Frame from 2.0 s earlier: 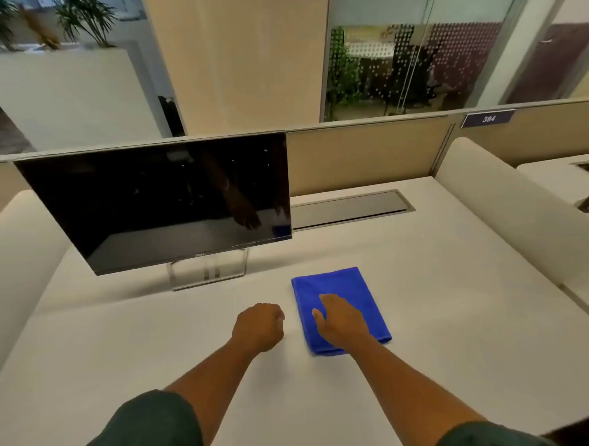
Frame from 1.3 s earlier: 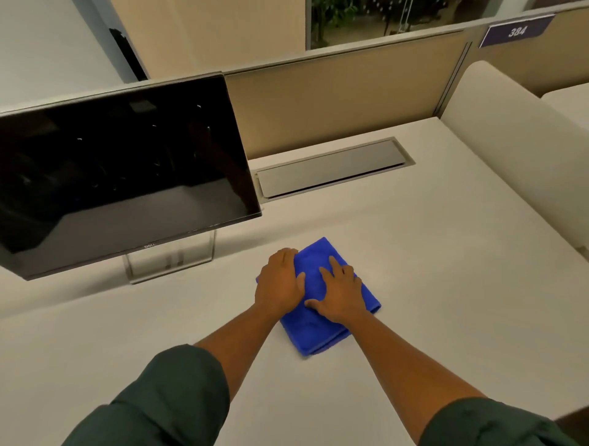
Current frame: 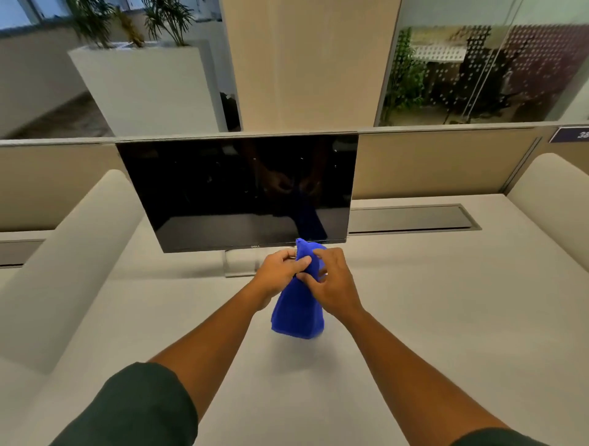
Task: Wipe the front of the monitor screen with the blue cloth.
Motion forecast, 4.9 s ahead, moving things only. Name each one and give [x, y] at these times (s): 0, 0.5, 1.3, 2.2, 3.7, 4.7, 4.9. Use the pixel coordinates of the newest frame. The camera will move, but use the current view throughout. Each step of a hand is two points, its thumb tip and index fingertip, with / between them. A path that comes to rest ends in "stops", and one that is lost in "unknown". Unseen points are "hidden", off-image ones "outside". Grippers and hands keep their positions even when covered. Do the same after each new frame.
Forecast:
blue cloth: [300, 292] [199, 234] [155, 197] [171, 188] [261, 191] [315, 184] [316, 220]
black computer monitor: [247, 193] [247, 193] [257, 196] [263, 195] [251, 195] stops
left hand: [308, 255]/[308, 258] [196, 200]/[205, 199] [101, 136]/[126, 149] [123, 138]/[126, 146] [185, 151]/[182, 131] stops
right hand: [300, 271]/[311, 252] [218, 212]/[217, 203] [142, 184]/[137, 163] [145, 182]/[151, 153] [253, 172]/[259, 148] [332, 161]/[353, 145] [331, 201]/[349, 194]

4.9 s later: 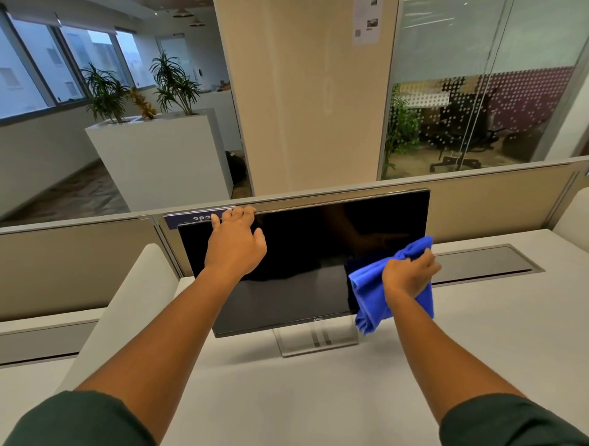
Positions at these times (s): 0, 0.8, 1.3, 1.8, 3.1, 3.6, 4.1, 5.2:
blue cloth: [390, 285] [382, 250] [362, 251] [403, 283] [350, 320] [302, 295] [345, 263] [253, 283]
left hand: [259, 228]/[253, 207] [259, 226]/[252, 204] [263, 226]/[253, 207] [268, 226]/[254, 208] [267, 234]/[253, 211] [261, 243]/[251, 209] [257, 243]/[253, 207] [176, 259]/[183, 216]
right hand: [403, 262]/[420, 252] [405, 219]/[422, 208] [356, 225]/[366, 198] [405, 258]/[416, 245] [353, 302]/[352, 297] [283, 280]/[279, 262] [335, 243]/[346, 225] [223, 277]/[213, 258]

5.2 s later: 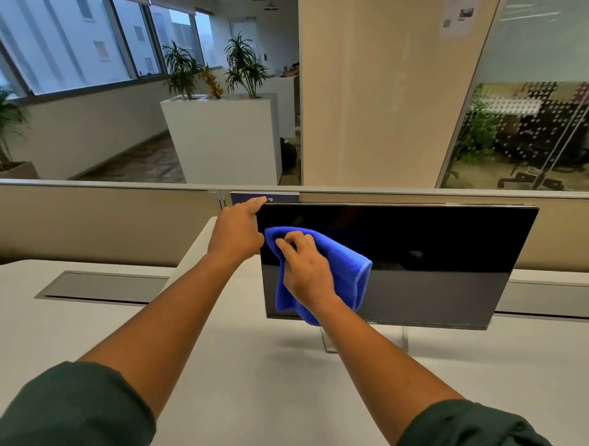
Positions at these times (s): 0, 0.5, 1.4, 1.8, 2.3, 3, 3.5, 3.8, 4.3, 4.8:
blue cloth: [318, 273] [304, 269] [339, 295] [308, 327] [412, 347] [318, 247] [349, 241] [328, 242] [412, 249] [417, 249]
left hand: [252, 236]/[263, 195] [254, 237]/[263, 194] [257, 236]/[263, 195] [260, 239]/[264, 197] [257, 240]/[263, 197] [258, 232]/[262, 194] [256, 231]/[256, 188] [267, 233]/[263, 202] [284, 222]/[275, 194] [353, 218]/[350, 193]
right hand: [289, 262]/[282, 242] [274, 257]/[269, 230] [320, 270]/[321, 256] [283, 312]/[274, 308] [391, 322]/[392, 331] [298, 226]/[292, 211] [321, 220]/[316, 205] [290, 217]/[285, 201] [391, 213]/[387, 207] [395, 217]/[390, 201]

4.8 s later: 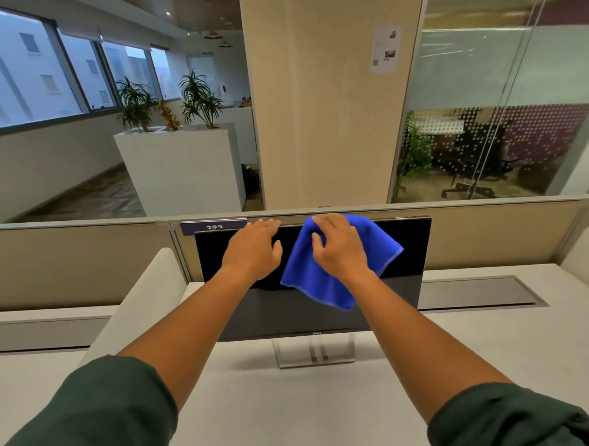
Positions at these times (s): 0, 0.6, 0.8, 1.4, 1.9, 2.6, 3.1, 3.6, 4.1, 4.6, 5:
blue cloth: [339, 260] [354, 258] [376, 258] [410, 255] [395, 287] [393, 313] [399, 301] [419, 244] [384, 248] [356, 250] [310, 252]
black computer monitor: [315, 280] [320, 279] [321, 280] [324, 279] [331, 275] [330, 273] [328, 273] stops
left hand: [280, 238]/[278, 217] [283, 223]/[280, 238] [282, 225]/[279, 238] [341, 225]/[339, 222] [361, 228]/[355, 221] [364, 232]/[356, 215] [363, 233]/[355, 213] [365, 233]/[354, 219] [373, 234]/[354, 195] [358, 229]/[350, 208] [323, 234]/[323, 214]
right hand: [317, 234]/[314, 221] [316, 242]/[329, 217] [364, 227]/[362, 221] [398, 225]/[391, 215] [423, 267]/[415, 265] [417, 292]/[411, 288] [424, 277]/[417, 273] [409, 213]/[396, 211] [373, 208]/[363, 190] [372, 228]/[366, 227] [357, 217]/[345, 214]

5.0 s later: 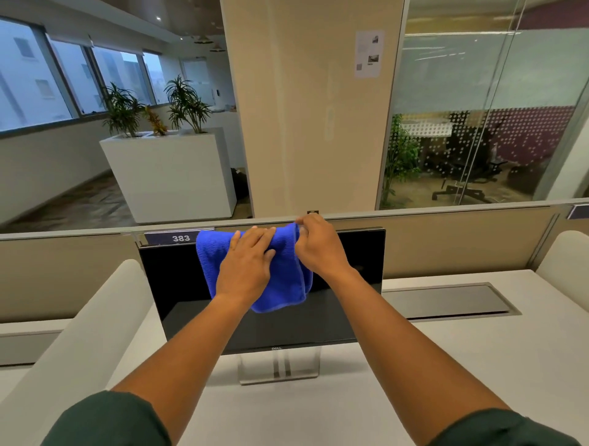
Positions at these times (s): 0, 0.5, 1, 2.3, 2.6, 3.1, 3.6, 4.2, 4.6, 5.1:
blue cloth: [258, 267] [179, 274] [137, 280] [165, 326] [166, 362] [148, 323] [158, 349] [125, 288] [181, 287] [297, 367]
left hand: [271, 248]/[272, 227] [200, 238]/[203, 246] [146, 241]/[155, 258] [154, 320]/[162, 310] [164, 346]/[173, 343] [154, 311]/[161, 312] [161, 336]/[166, 331] [152, 239]/[160, 236] [232, 232]/[237, 228] [290, 251]/[303, 246]
right hand: [305, 231]/[295, 227] [266, 238]/[266, 247] [259, 242]/[257, 234] [261, 241]/[259, 234] [261, 237]/[257, 237] [262, 237]/[258, 237] [261, 238]/[257, 238] [251, 251]/[260, 231] [262, 257]/[257, 224] [324, 280]/[309, 249]

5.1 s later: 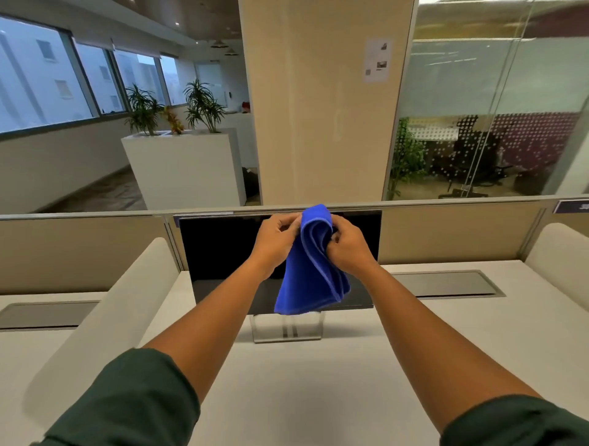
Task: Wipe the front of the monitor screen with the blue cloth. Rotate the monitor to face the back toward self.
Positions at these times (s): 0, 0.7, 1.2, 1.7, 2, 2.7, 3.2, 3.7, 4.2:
blue cloth: [311, 262] [403, 355] [449, 393] [494, 436] [488, 442] [409, 391] stops
left hand: [304, 216]/[314, 213] [392, 301]/[388, 318] [399, 333]/[405, 339] [418, 392]/[419, 398] [413, 404]/[400, 398] [325, 331]/[317, 314] [277, 256]/[265, 232] [265, 232]/[244, 212] [274, 222]/[245, 213]
right hand: [330, 242]/[318, 219] [378, 321]/[378, 307] [426, 394]/[433, 388] [476, 398]/[486, 390] [468, 407]/[472, 392] [359, 343]/[363, 328] [304, 256]/[311, 234] [311, 227]/[321, 209] [314, 211]/[327, 211]

